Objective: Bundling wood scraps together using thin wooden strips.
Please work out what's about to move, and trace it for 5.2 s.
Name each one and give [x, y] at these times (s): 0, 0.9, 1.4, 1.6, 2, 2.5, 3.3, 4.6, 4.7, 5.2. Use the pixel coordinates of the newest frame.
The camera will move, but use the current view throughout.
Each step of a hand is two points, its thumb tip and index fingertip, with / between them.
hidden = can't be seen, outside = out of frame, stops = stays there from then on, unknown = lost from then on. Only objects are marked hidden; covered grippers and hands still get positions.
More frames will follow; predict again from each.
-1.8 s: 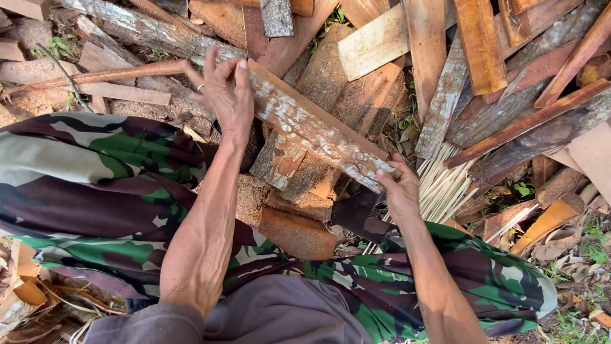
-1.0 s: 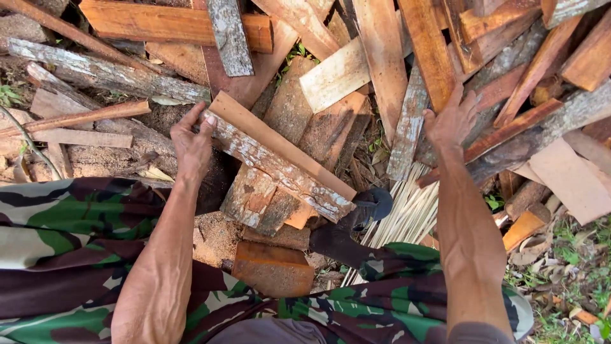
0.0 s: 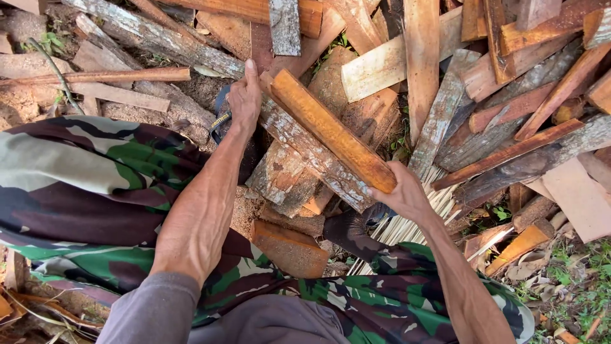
stack of bark-covered wood scraps: [313, 155] [313, 152] [312, 149] [312, 146] [324, 152] [320, 153] [316, 151] [307, 154] [304, 155] [327, 158]
orange wood plank: [332, 131] [330, 123] [313, 122] [311, 115] [327, 126] [325, 128] [319, 126] [311, 126] stops
grey lichen-covered plank: [441, 113] [441, 113] [441, 113] [441, 113] [441, 113] [441, 113] [441, 113] [445, 164] [439, 179] [335, 189]
left hand: [248, 66]/[252, 95] [256, 79]/[262, 74] [269, 67]/[272, 79] [275, 81]/[263, 74] [313, 134]/[303, 84] [307, 150]/[316, 123] [306, 149]/[325, 123] [301, 156]/[325, 125] [303, 157]/[323, 124] [344, 129]/[321, 126]
right hand: [368, 194]/[382, 168] [374, 167]/[370, 159] [348, 164]/[348, 151] [332, 184]/[348, 134] [345, 182]/[347, 128] [404, 98]/[427, 73] [435, 158]/[435, 153] [455, 192]/[455, 194] [447, 218]/[453, 208] [378, 254]/[378, 206]

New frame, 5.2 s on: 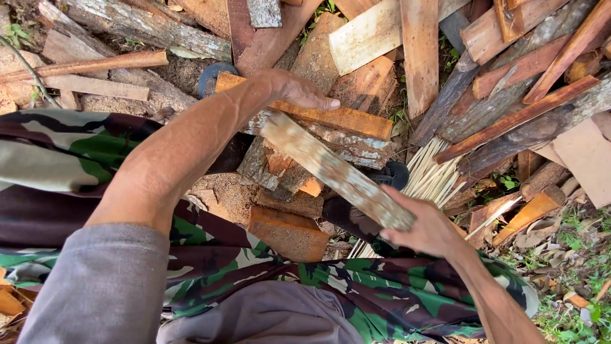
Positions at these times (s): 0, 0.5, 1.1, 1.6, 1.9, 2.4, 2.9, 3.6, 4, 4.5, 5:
stack of bark-covered wood scraps: [325, 139] [316, 135] [308, 130] [309, 137] [318, 138] [315, 137] [308, 132] [334, 150] [313, 134] [282, 121] [249, 105]
orange wood plank: [305, 108] [315, 101] [328, 96] [332, 103] [342, 102] [334, 99] [330, 94] [346, 112] [331, 99] [332, 96] [303, 80]
grey lichen-covered plank: [336, 172] [305, 126] [315, 116] [320, 124] [328, 124] [322, 122] [320, 117] [334, 131] [309, 114] [301, 108] [267, 87]
thin pale wooden strip: hidden hidden hidden hidden hidden [489, 298] [520, 179] [517, 267] [393, 237] hidden hidden
bunch of thin pale wooden strips: [430, 180] [430, 180] [430, 180] [430, 180] [430, 180] [430, 180] [430, 180] [430, 180] [430, 180] [417, 263] outside
left hand: [343, 106]/[318, 104] [323, 143]/[325, 100] [318, 134]/[336, 91] [319, 138]/[350, 100] [333, 144]/[357, 101] [376, 116]/[357, 103] [557, 107]/[569, 69] [385, 128]/[394, 114] [371, 115]/[373, 95] [375, 116]/[376, 100] [347, 98]/[340, 92]
right hand: [386, 237]/[384, 186] [358, 168]/[353, 139] [605, 206]/outside [482, 281]/[484, 265] [459, 285]/[459, 277] [474, 304]/[481, 308] [500, 201]/[508, 184] [491, 284]/[482, 283] [365, 261]/[370, 260] [362, 243]/[368, 247] [439, 326]/[436, 324]

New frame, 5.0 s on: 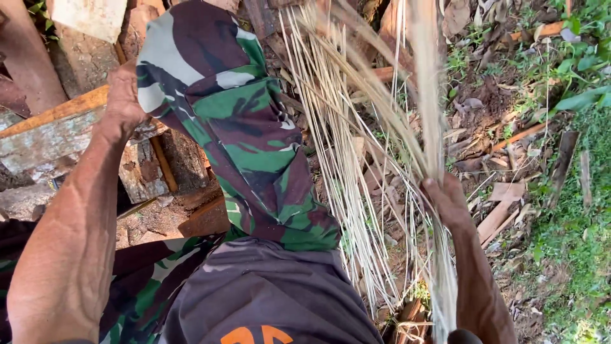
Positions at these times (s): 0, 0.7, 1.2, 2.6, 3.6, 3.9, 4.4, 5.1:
stack of bark-covered wood scraps: [76, 162] [84, 158] [77, 160] [156, 139] [156, 139] [156, 139] [156, 139] [130, 133]
orange wood plank: [81, 103] [94, 102] [86, 101] [115, 97] [115, 97] [115, 97] [115, 97] [103, 89]
grey lichen-covered plank: [72, 136] [87, 135] [83, 135] [149, 121] [149, 121] [149, 121] [149, 121] [121, 115]
bunch of thin pale wooden strips: [430, 167] [334, 153] [273, 70] stops
thin pale wooden strip: hidden hidden [335, 120] outside [233, 152] [233, 155] [194, 81] [189, 71]
left hand: [147, 77]/[131, 79] [170, 85]/[167, 74] [162, 78]/[162, 63] unknown
right hand: [423, 181]/[421, 182] [345, 189]/[351, 169] [327, 147]/[327, 147] [328, 52]/[294, 16] [294, 199]/[304, 201] [308, 224]/[303, 211] outside outside

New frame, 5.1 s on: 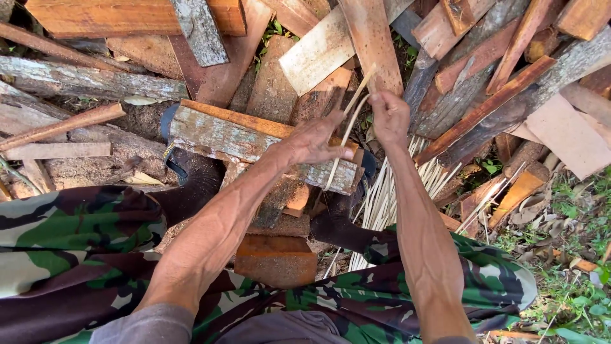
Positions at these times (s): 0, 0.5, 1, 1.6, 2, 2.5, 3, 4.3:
stack of bark-covered wood scraps: [248, 159] [250, 154] [243, 160] [241, 154] [247, 162] [249, 164] [239, 172] [239, 171]
orange wood plank: [267, 127] [266, 123] [261, 129] [258, 125] [253, 125] [253, 127] [247, 130] [245, 132]
grey lichen-covered plank: [258, 146] [258, 141] [251, 147] [248, 142] [250, 146] [252, 149] [243, 155] [242, 156]
thin pale wooden strip: [339, 158] [344, 168] [321, 167] [316, 185] [320, 168] [327, 160] [324, 145] [322, 143]
left hand: [352, 148]/[342, 116] [335, 127]/[350, 126] [328, 157]/[328, 136] [330, 162]/[333, 138] [324, 131]/[325, 122] [325, 133]/[335, 122] [318, 145]/[322, 110] [325, 151]/[326, 110]
right hand: [374, 93]/[367, 101] [408, 124]/[401, 121] [344, 119]/[341, 126] [308, 199]/[300, 213] [315, 181]/[308, 181] [334, 169]/[337, 171] [324, 164]/[333, 157] [325, 165]/[326, 161]

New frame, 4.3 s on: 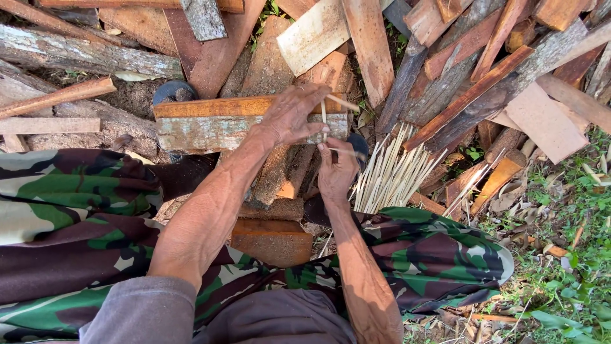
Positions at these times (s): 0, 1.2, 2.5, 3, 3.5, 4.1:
stack of bark-covered wood scraps: [239, 148] [233, 134] [245, 116] [227, 123] [220, 117] [221, 119]
orange wood plank: [248, 106] [241, 94] [254, 84] [241, 90] [234, 84] [232, 86]
grey lichen-covered plank: [243, 132] [237, 117] [247, 105] [231, 114] [227, 105] [224, 105]
thin pale wooden strip: [325, 119] [318, 133] [310, 115] [314, 117] [303, 131] [299, 130]
left hand: [328, 127]/[330, 86] [323, 96]/[324, 110] [323, 49]/[327, 61] [316, 119]/[316, 100] [309, 114]/[308, 112] [307, 110]/[310, 108]
right hand: [326, 143]/[327, 138] [345, 111]/[325, 114] [271, 143]/[278, 150] [266, 158]/[281, 155] [319, 80]/[304, 96] [264, 177]/[253, 158]

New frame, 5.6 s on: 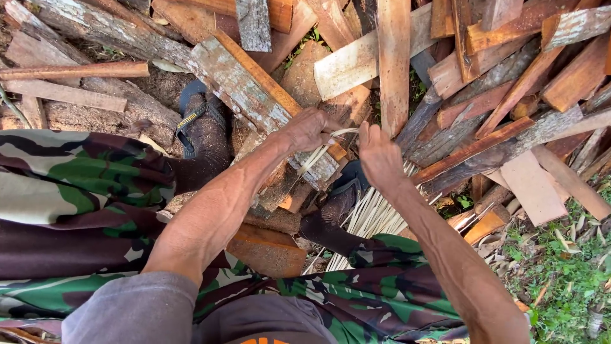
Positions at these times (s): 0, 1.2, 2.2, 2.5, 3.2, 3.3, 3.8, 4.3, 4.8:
stack of bark-covered wood scraps: [256, 119] [255, 119] [259, 122] [265, 126] [260, 119] [259, 119] [260, 118] [261, 116] [254, 101]
orange wood plank: [275, 91] [276, 89] [283, 92] [294, 102] [285, 92] [284, 92] [285, 91] [285, 89] [280, 80]
grey lichen-covered plank: [264, 108] [263, 106] [268, 111] [275, 117] [269, 109] [269, 109] [269, 110] [270, 106] [264, 94]
thin pale wooden strip: [318, 155] [313, 157] [311, 156] [319, 147] [307, 153] [307, 153] [308, 150] [308, 151] [308, 145]
left hand: [331, 142]/[342, 132] [328, 150]/[341, 141] [337, 138]/[343, 110] [337, 126]/[337, 131] [330, 132]/[323, 139] [328, 132]/[322, 140] [325, 135]/[327, 141] [325, 133]/[331, 135] [305, 132]/[318, 129]
right hand: [363, 136]/[364, 138] [360, 153]/[361, 138] [346, 122]/[343, 117] [360, 135]/[355, 139] [314, 163]/[312, 159] [315, 160]/[316, 159] [334, 149]/[340, 148] [329, 145]/[336, 154] [327, 143]/[329, 148]

